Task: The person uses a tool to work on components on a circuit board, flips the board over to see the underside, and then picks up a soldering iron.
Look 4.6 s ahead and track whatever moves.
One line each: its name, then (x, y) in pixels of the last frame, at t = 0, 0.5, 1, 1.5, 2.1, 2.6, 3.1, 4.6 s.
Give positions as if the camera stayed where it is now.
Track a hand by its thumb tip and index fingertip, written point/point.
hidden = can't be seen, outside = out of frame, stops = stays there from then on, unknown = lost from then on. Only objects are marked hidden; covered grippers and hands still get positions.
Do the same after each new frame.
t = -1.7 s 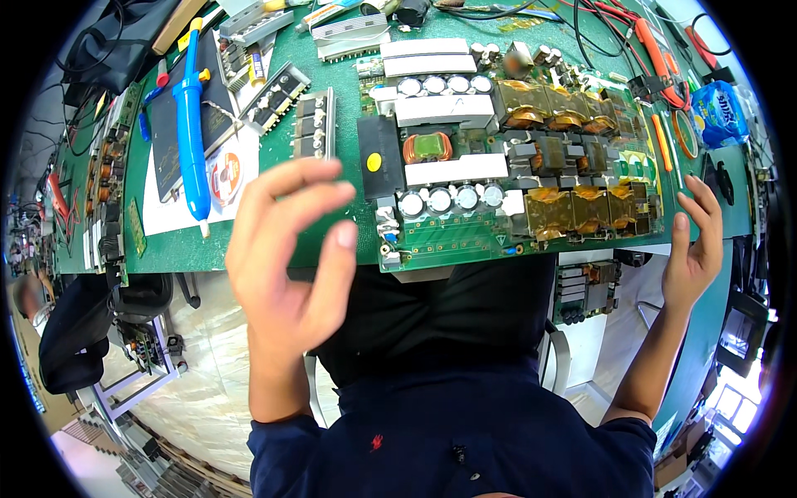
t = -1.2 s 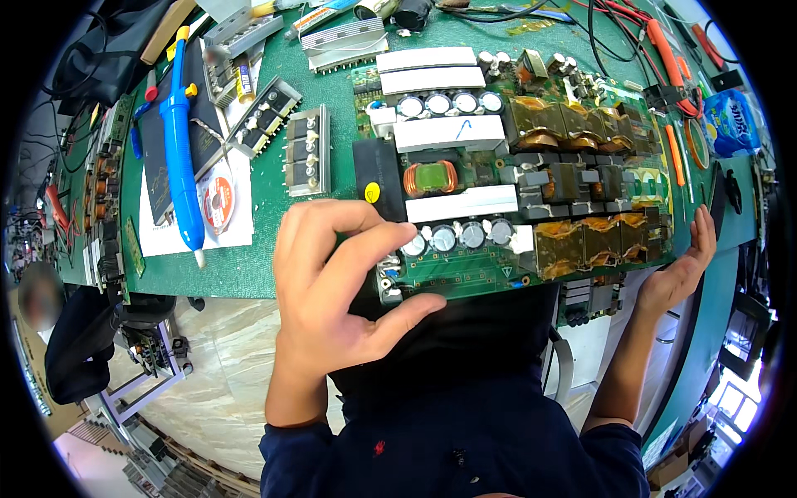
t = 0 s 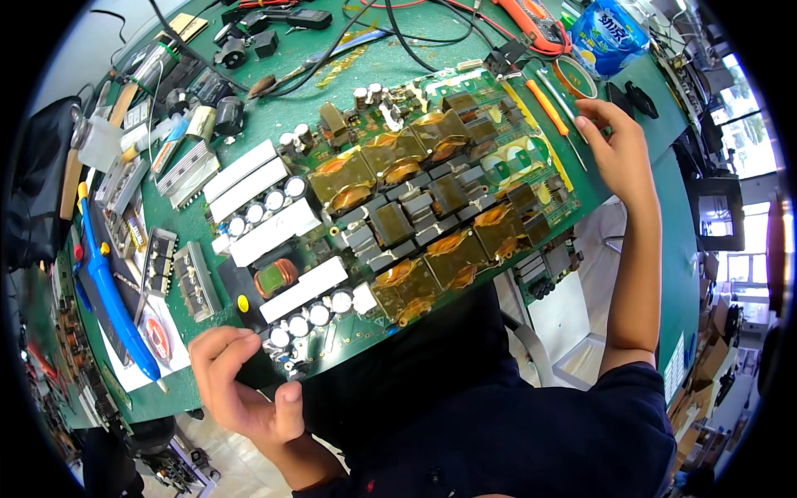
slim silver metal scraping tool: (560, 103) (590, 100) (605, 160) (299, 485) (291, 463) (281, 446) (270, 434) (213, 488)
left hand: (302, 377)/(248, 339) (310, 371)/(258, 334) (296, 358)/(240, 337) (307, 429)/(288, 394) (278, 434)/(296, 409) (281, 412)/(284, 383) (268, 408)/(281, 389) (308, 367)/(270, 360)
right hand: (580, 118)/(580, 103) (616, 120)/(615, 114) (654, 165)/(636, 135) (419, 376)/(387, 341) (387, 371)/(358, 348) (361, 396)/(337, 366) (337, 395)/(333, 376) (425, 377)/(371, 282)

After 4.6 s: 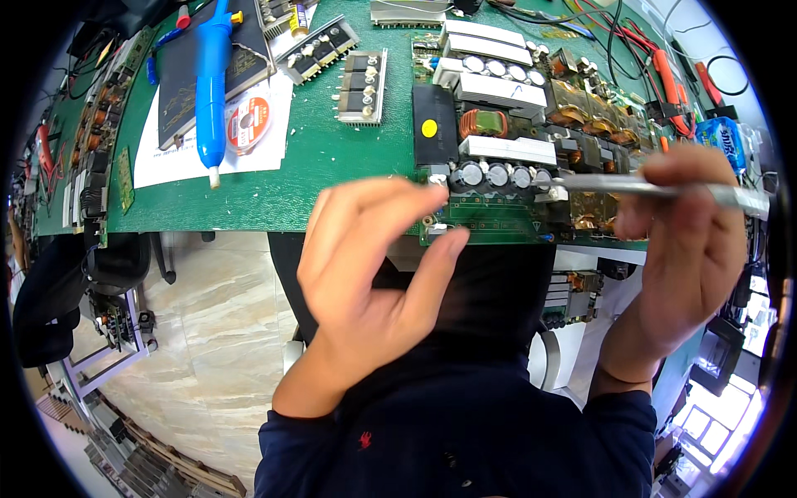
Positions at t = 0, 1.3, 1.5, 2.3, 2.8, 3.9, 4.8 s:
slim silver metal scraping tool: (666, 189) (597, 129) (596, 140) (594, 142) (601, 136) (568, 121) (586, 162)
left hand: (451, 231)/(437, 193) (457, 199)/(448, 162) (456, 200)/(451, 163) (465, 195)/(457, 164) (462, 196)/(449, 164) (458, 198)/(450, 163) (485, 193)/(463, 175)
right hand: (709, 198)/(648, 154) (562, 138)/(533, 132) (553, 147)/(526, 144) (579, 136)/(549, 134) (604, 128)/(569, 127) (530, 123)/(508, 130) (576, 151)/(551, 132)

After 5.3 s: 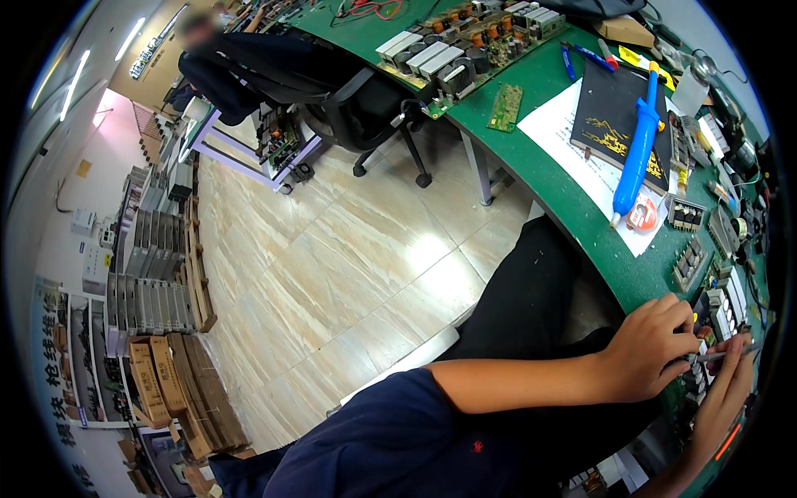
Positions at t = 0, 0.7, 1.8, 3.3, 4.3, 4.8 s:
slim silver metal scraping tool: (725, 354) hidden (738, 389) (735, 383) (707, 425) (708, 421)
left hand: (681, 368)/(687, 351) (667, 345)/(680, 328) (660, 351)/(675, 336) (662, 354)/(677, 337) (666, 359)/(681, 344) (668, 359)/(681, 343)

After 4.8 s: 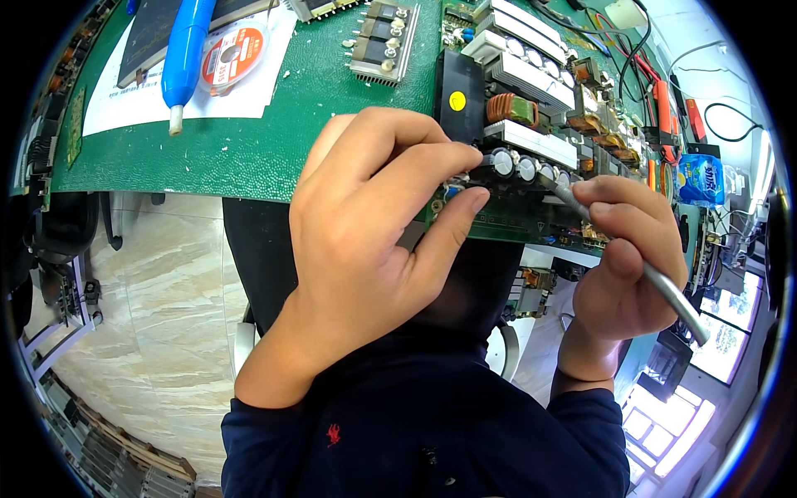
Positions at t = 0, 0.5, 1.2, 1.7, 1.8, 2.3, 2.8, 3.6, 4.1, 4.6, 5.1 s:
slim silver metal scraping tool: (629, 251) (575, 287) (639, 194) (646, 142) (648, 140) (645, 132) (642, 129) (639, 135) (634, 154) (608, 166) (580, 150)
left hand: (464, 189)/(466, 154) (480, 194)/(485, 148) (465, 183)/(471, 146) (461, 180)/(466, 144) (461, 180)/(466, 144) (462, 181)/(467, 144) (459, 180)/(464, 144) (457, 176)/(467, 138) (460, 179)/(467, 142) (468, 180)/(473, 144) (472, 181)/(471, 146)
right hand: (594, 250)/(598, 199) (533, 283)/(561, 242) (653, 177)/(608, 163) (670, 123)/(605, 130) (683, 121)/(608, 131) (660, 107)/(606, 124) (645, 109)/(598, 123) (609, 128)/(586, 130) (583, 150)/(564, 138) (745, 119)/(728, 186) (699, 31)/(688, 105)

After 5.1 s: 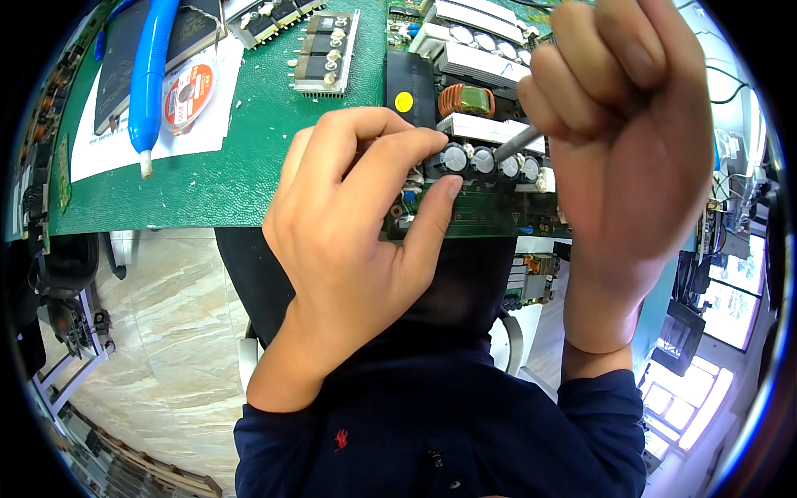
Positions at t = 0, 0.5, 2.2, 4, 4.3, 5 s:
slim silver metal scraping tool: (533, 132) (531, 104) (536, 139) hidden hidden (581, 165)

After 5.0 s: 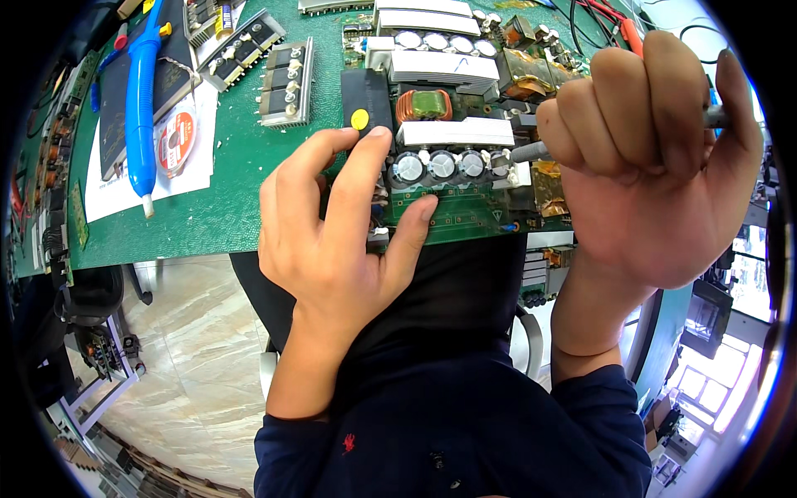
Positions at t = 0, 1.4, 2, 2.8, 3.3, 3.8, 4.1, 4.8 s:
slim silver metal scraping tool: (545, 149) (533, 147) (531, 149) (532, 166) (518, 155) (512, 151) (514, 137) (503, 155)

